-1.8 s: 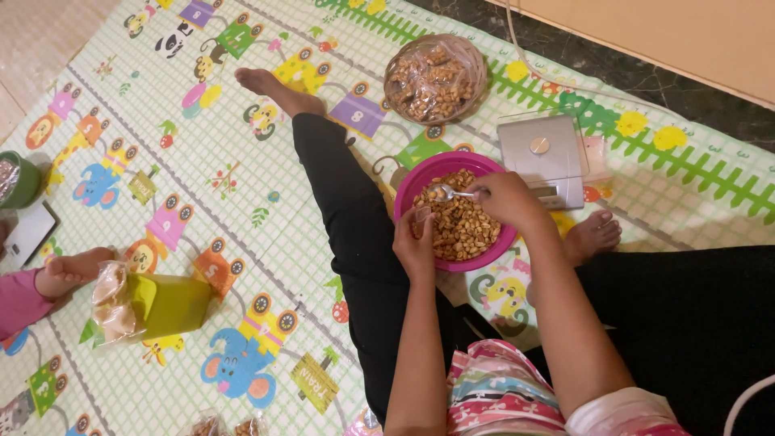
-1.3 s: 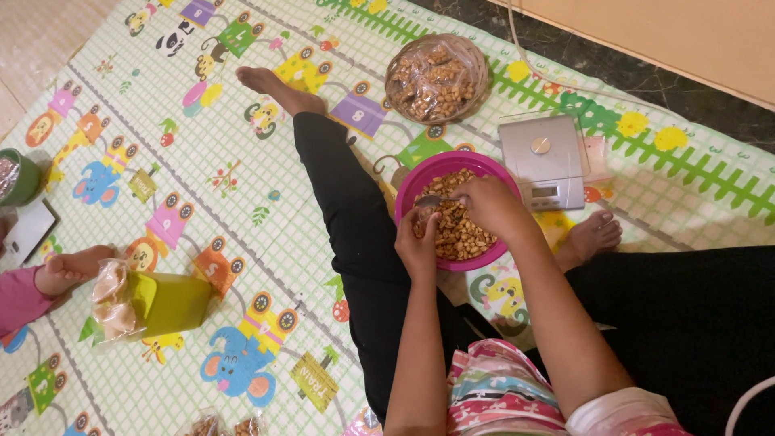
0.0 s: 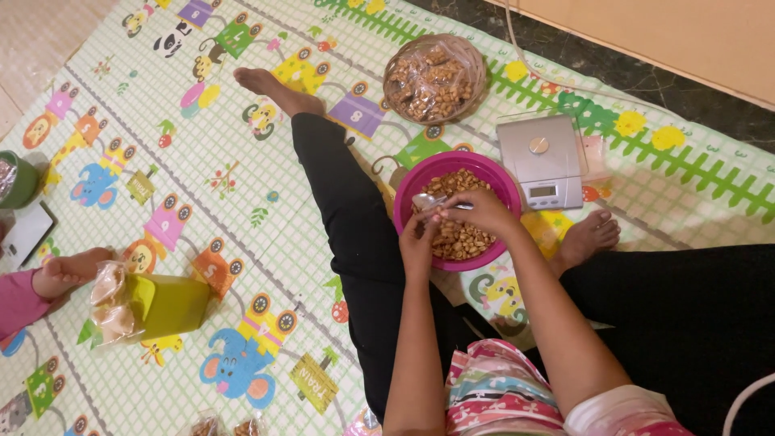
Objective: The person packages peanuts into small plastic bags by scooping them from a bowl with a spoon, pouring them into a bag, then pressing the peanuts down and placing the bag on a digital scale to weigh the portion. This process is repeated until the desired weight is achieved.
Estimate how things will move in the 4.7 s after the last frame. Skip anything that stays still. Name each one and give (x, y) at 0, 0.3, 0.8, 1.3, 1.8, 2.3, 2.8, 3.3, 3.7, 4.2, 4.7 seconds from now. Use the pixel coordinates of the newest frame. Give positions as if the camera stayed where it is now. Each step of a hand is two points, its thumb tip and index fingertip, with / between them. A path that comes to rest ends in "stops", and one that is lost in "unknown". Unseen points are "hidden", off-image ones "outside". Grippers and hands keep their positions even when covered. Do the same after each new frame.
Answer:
metal spoon: (443, 203) (444, 199) (443, 203) (443, 202) (444, 200) (445, 200) (445, 201) (442, 201) (444, 197) (452, 229) (449, 229)
small clear plastic bag: (431, 216) (438, 216) (437, 212) (436, 215) (437, 215) (437, 216) (438, 215) (437, 216) (424, 226) (414, 223) (412, 224)
left hand: (441, 218)/(437, 213) (458, 228)/(444, 214) (446, 221)/(440, 214) (446, 224)/(438, 215) (450, 224)/(444, 216) (447, 222)/(441, 214) (445, 221)/(440, 215) (442, 221)/(440, 216) (450, 221)/(436, 220) (409, 220)/(403, 203) (417, 236)/(398, 207)
right hand: (443, 216)/(443, 209) (450, 212)/(448, 204) (447, 216)/(449, 210) (442, 219)/(444, 210) (447, 216)/(446, 208) (447, 216)/(447, 210) (446, 216)/(447, 210) (446, 217)/(446, 210) (453, 198)/(447, 200) (465, 230)/(458, 227) (461, 230)/(453, 228)

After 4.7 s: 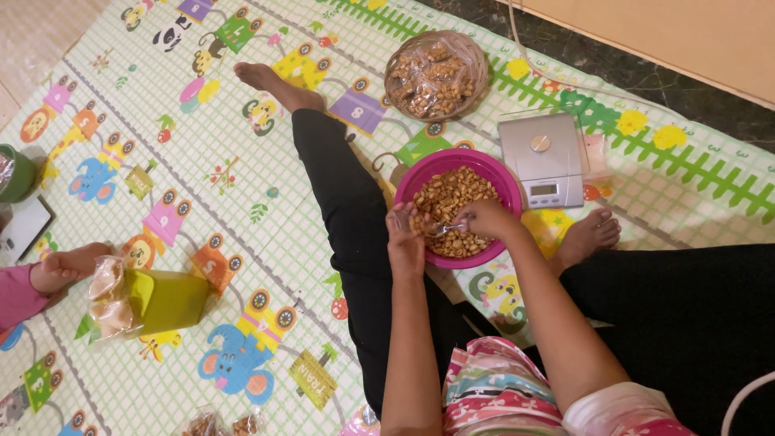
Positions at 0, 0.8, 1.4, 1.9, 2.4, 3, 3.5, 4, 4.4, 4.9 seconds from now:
metal spoon: (451, 226) (452, 210) (452, 214) (452, 215) (452, 216) (451, 217) (450, 219) (471, 223) (466, 234) (466, 229)
small clear plastic bag: (413, 222) (425, 222) (429, 223) (431, 224) (430, 225) (432, 225) (432, 226) (422, 223) stops
left hand: (418, 234)/(400, 204) (449, 229)/(431, 217) (455, 230)/(437, 218) (456, 230)/(438, 219) (458, 230)/(441, 218) (457, 229)/(439, 219) (460, 231)/(443, 220) (444, 220)/(430, 215) stops
right hand: (462, 227)/(454, 225) (469, 206)/(463, 206) (471, 212)/(466, 215) (468, 212)/(465, 213) (467, 213)/(464, 215) (467, 216)/(463, 218) (464, 215)/(463, 219) (484, 219)/(480, 219) (480, 232)/(475, 233) (481, 230)/(474, 226)

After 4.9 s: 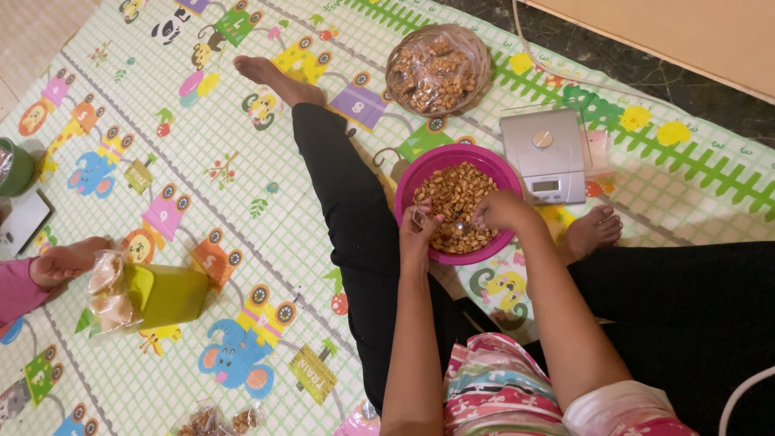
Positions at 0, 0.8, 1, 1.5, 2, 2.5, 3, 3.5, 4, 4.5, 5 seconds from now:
metal spoon: (465, 225) (462, 206) (458, 207) (459, 207) (455, 209) (474, 209) hidden hidden hidden hidden hidden
small clear plastic bag: (420, 219) (435, 219) (435, 220) (435, 219) (434, 220) (435, 219) (441, 215) (440, 210) stops
left hand: (441, 216)/(428, 212) (456, 220)/(442, 213) (455, 222)/(442, 213) (458, 223)/(442, 212) (458, 222)/(442, 212) (432, 204)/(431, 189) (430, 210)/(437, 192) (445, 216)/(432, 207) (449, 216)/(435, 208) (442, 214)/(435, 209) (440, 212)/(438, 211)
right hand: (480, 226)/(473, 222) (480, 205)/(477, 205) (477, 209)/(477, 213) (478, 208)/(479, 211) (474, 211)/(481, 213) (491, 214)/(493, 214) (442, 238)/(441, 219) (442, 230)/(439, 211) (445, 212)/(443, 208) (446, 214)/(441, 207) (449, 213)/(446, 215)

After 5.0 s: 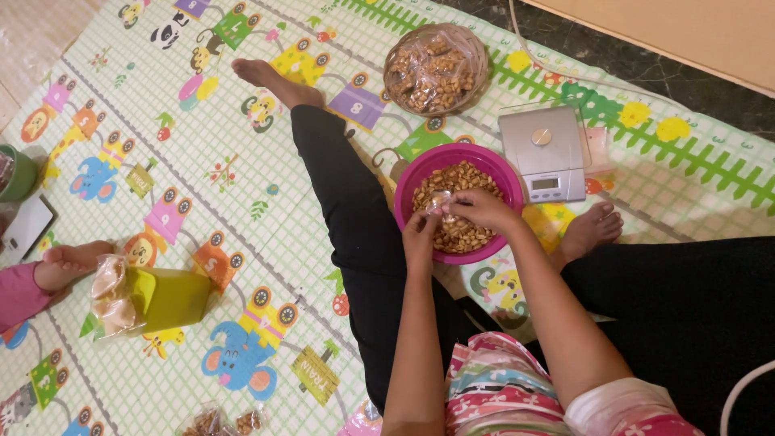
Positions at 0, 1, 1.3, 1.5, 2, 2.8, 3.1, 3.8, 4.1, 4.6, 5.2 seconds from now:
small clear plastic bag: (441, 206) (488, 171) (549, 159) (542, 141) (544, 142) (544, 142) (544, 142) (544, 142) (544, 142) (542, 138) (567, 141)
right hand: (449, 212)/(446, 214) (509, 170)/(512, 161) (562, 166)/(574, 164) (552, 161)/(563, 151) (612, 182)/(611, 178) (587, 172)/(578, 173) (594, 173)/(584, 176) (607, 163)/(597, 162) (569, 166)/(567, 157) (551, 165)/(561, 151) (577, 139)/(586, 138)

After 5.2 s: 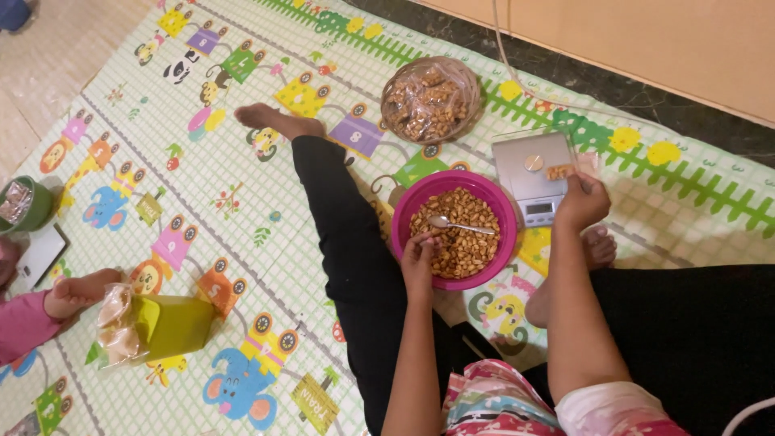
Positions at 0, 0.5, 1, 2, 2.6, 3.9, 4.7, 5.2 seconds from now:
small clear plastic bag: (562, 172) (533, 146) (509, 141) (497, 145) (498, 147) (500, 143) (512, 152) (512, 148)
left hand: (429, 241)/(430, 234) (454, 202)/(458, 178) (521, 156)/(515, 144) (488, 147)/(490, 136) (489, 137)/(495, 133) (495, 133)/(496, 131) (505, 143)/(502, 139) (512, 148)/(496, 133)
right hand: (572, 171)/(580, 169) (553, 137)/(555, 125) (525, 142)/(524, 124) (508, 146)/(507, 142) (518, 141)/(516, 139) (524, 137)/(511, 129) (536, 135)/(533, 130) (536, 137)/(535, 130)

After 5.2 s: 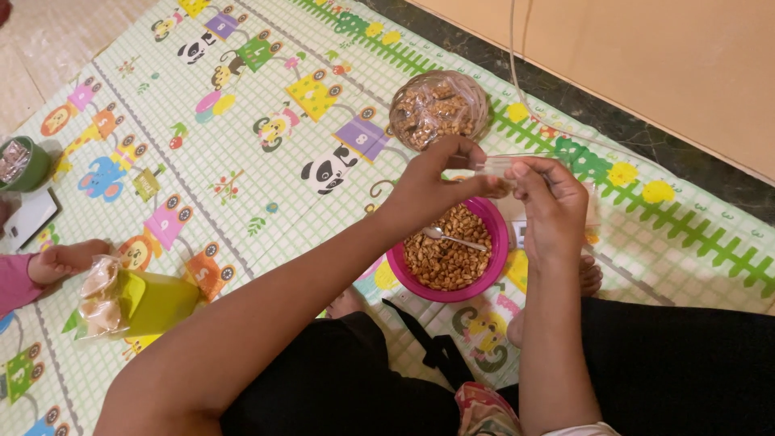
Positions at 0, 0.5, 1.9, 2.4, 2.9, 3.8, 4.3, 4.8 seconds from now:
small clear plastic bag: (496, 174) (479, 170) (477, 176) stops
left hand: (493, 176)/(481, 159) (469, 178)/(469, 148) (481, 202)/(470, 172) (471, 195)/(464, 175) (466, 187)/(463, 171) (466, 198)/(459, 171) stops
right hand: (520, 167)/(521, 160) (480, 189)/(487, 163) (480, 179)/(485, 169) (486, 178)/(485, 160) (480, 187)/(486, 158) (470, 202)/(478, 167) (476, 205)/(484, 168) (475, 208)/(479, 178)

